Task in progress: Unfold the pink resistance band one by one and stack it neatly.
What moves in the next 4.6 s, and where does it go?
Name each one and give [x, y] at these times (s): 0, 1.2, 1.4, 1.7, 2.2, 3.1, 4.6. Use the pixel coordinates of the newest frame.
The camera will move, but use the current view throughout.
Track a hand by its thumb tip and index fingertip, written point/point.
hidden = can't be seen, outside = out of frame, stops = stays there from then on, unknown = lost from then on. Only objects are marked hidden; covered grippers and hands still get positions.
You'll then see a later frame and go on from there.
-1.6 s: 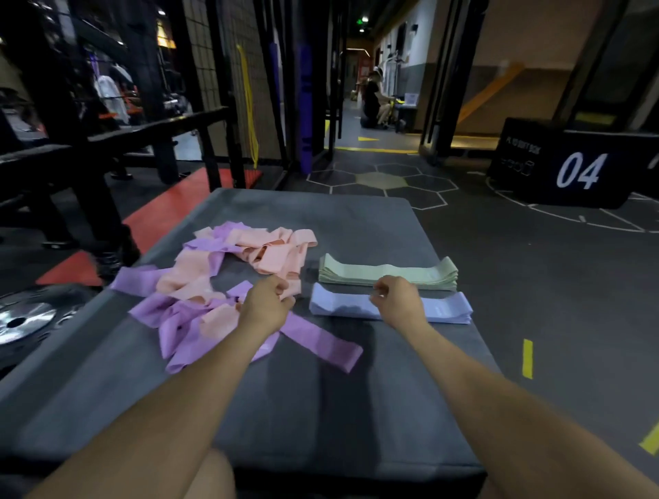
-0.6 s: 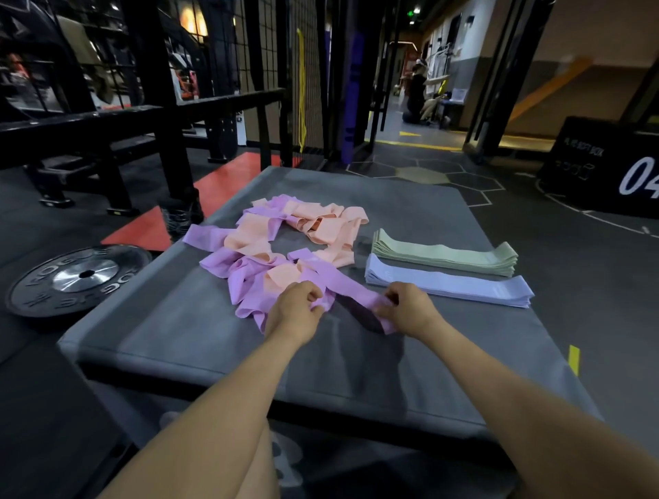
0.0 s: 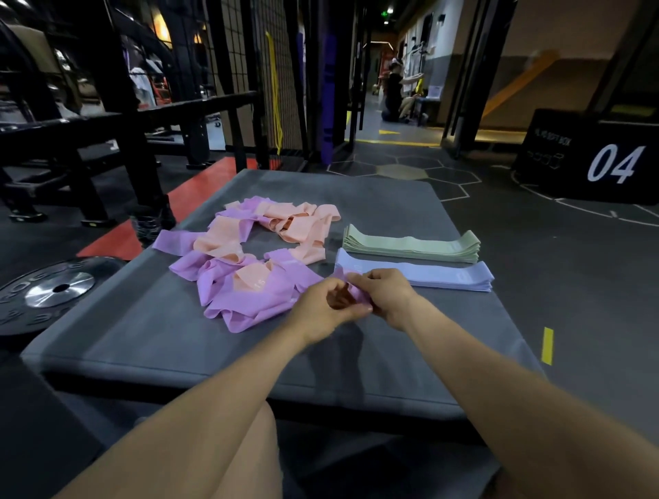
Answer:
purple resistance band: [352, 290] [333, 310] [343, 311] [338, 312] [349, 320] [353, 274] [428, 305]
left hand: [372, 310]/[358, 302] [329, 188]/[322, 197] [331, 193]/[330, 197] [330, 173]/[316, 206] [337, 193]/[339, 196] [267, 179]/[269, 173] [318, 288]/[316, 292]
right hand: [345, 275]/[354, 287] [329, 215]/[340, 216] [337, 214]/[343, 223] [347, 202]/[342, 218] [350, 202]/[356, 201] [379, 306]/[389, 305] [492, 308]/[493, 302]

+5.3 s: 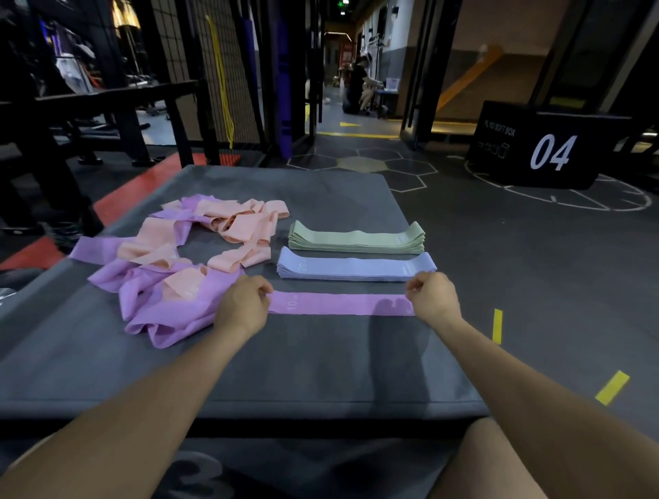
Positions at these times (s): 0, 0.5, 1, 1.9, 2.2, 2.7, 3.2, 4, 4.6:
purple resistance band: [342, 305] [375, 310] stops
purple resistance band: [183, 315] [183, 315] [155, 306] [183, 293] [220, 299] [245, 308] [231, 302] [208, 326] [216, 331]
left hand: [261, 295]/[268, 290] [177, 307]/[181, 294] [162, 313]/[164, 306] [198, 280]/[193, 284] [201, 277]/[206, 280] [219, 326]/[222, 277] [183, 289]/[188, 288] [160, 273]/[164, 276] [164, 289]/[148, 283]
right hand: [418, 290]/[407, 291] [258, 299]/[259, 291] [217, 293]/[216, 299] [237, 239]/[238, 254] [266, 261]/[265, 268] [270, 273]/[275, 284] [276, 255]/[281, 275] [297, 251]/[300, 269] [264, 303]/[282, 271]

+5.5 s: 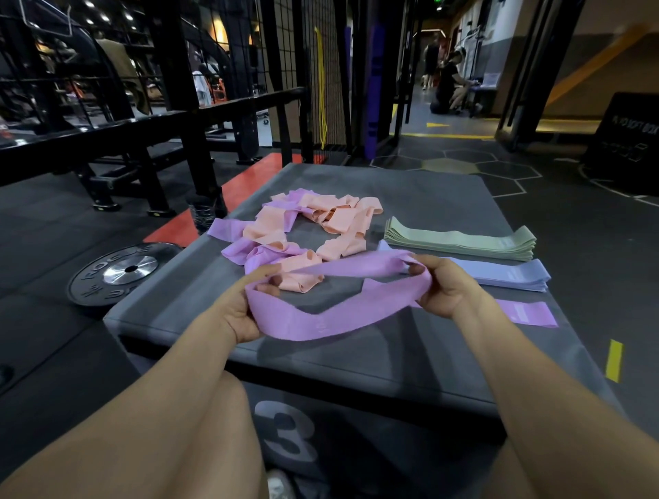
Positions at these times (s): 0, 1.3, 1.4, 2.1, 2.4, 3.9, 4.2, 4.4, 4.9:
purple resistance band: [338, 298] [369, 320] [367, 320] [306, 303] [293, 287] [474, 289] [479, 288] [474, 290] [466, 295]
left hand: [282, 268]/[274, 271] [362, 287]/[363, 286] [361, 281]/[361, 283] [336, 230]/[338, 216] [339, 215]/[335, 183] [422, 286]/[392, 291] [385, 290]/[377, 285] [373, 282]/[368, 278] [373, 284]/[364, 281]
right hand: [405, 262]/[399, 260] [388, 277]/[390, 281] [384, 277]/[387, 280] [340, 211]/[339, 204] [344, 193]/[347, 187] [539, 266]/[539, 271] [561, 292]/[557, 293] [557, 298]/[554, 300] [551, 308]/[547, 311]

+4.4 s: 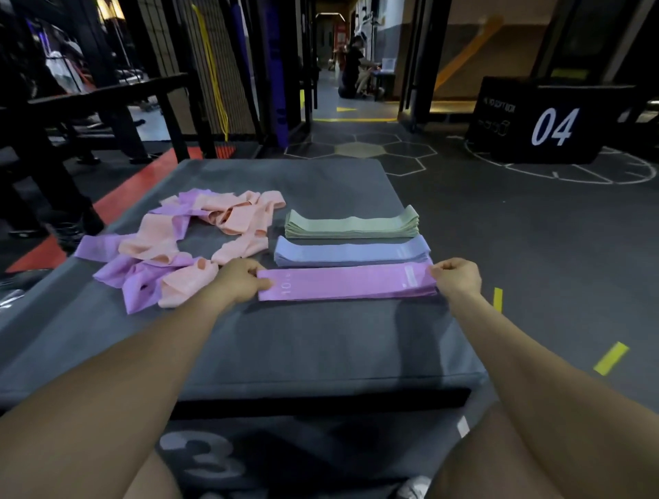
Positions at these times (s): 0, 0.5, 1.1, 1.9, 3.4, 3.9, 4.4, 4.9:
purple resistance band: [346, 281] [345, 285] [341, 287] [359, 296] stops
purple resistance band: [114, 272] [114, 272] [114, 272] [114, 272] [198, 224] [260, 314] [282, 315] [241, 311]
left hand: [271, 282]/[267, 278] [275, 283]/[265, 281] [269, 283]/[264, 279] [188, 257]/[188, 246] [155, 262]/[164, 258] [251, 341]/[235, 343] [277, 327]/[244, 336] [218, 285]/[218, 286]
right hand: [435, 268]/[433, 271] [432, 277]/[430, 280] [433, 278]/[433, 278] [244, 252]/[244, 246] [232, 187]/[224, 193] [303, 296]/[296, 294] [330, 305]/[315, 306] [279, 280]/[272, 281]

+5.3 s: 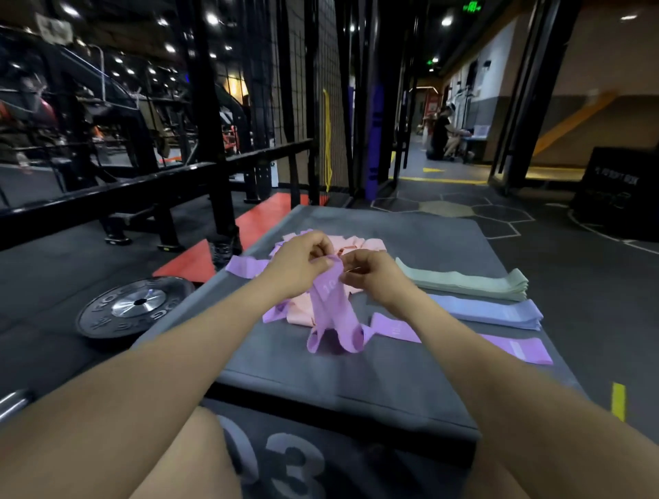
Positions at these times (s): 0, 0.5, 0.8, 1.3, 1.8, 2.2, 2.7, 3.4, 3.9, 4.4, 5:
purple resistance band: [332, 307] [336, 277] [337, 283] [356, 347] [387, 356] [390, 356] [388, 356] [391, 356] [393, 353] [384, 357] [374, 354]
left hand: [329, 262]/[331, 259] [322, 215]/[326, 205] [281, 240]/[284, 231] [293, 321]/[300, 312] [375, 357]/[385, 351] [380, 354]/[388, 355] [373, 352]/[387, 356] [376, 357]/[385, 355] [374, 353]/[387, 353] [368, 344]/[376, 347] [299, 341]/[290, 316]
right hand: [343, 281]/[339, 274] [330, 277]/[331, 273] [374, 310]/[381, 312] [398, 352]/[411, 353] [409, 349]/[415, 353] [450, 343]/[426, 348] [458, 362]/[434, 356] [465, 357]/[456, 354] [474, 350]/[469, 352] [479, 361]/[472, 367] [467, 369]/[474, 367]

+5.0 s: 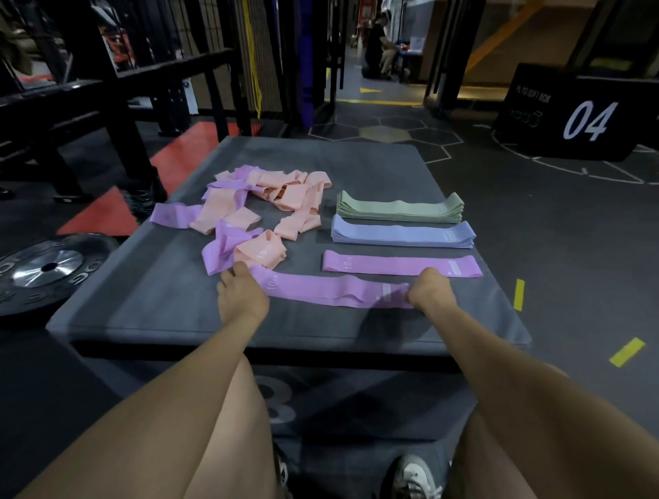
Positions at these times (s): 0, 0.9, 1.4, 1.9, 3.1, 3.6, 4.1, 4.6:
purple resistance band: [329, 290] [382, 258] [402, 261] [407, 260] [396, 253] stops
purple resistance band: [223, 247] [223, 247] [223, 247] [223, 247] [223, 247] [233, 237] [239, 197] [296, 176]
left hand: [252, 290]/[237, 265] [299, 242]/[297, 238] [324, 261]/[327, 263] [321, 252]/[326, 256] [241, 234]/[239, 225] [219, 247]/[220, 244] [231, 178]/[235, 177] [294, 124]/[298, 120]
right hand: [414, 291]/[420, 288] [449, 267]/[452, 256] [468, 272]/[468, 266] [478, 261]/[474, 262] [300, 225]/[301, 220] [269, 234]/[269, 233] [285, 202]/[287, 197] [308, 166]/[306, 151]

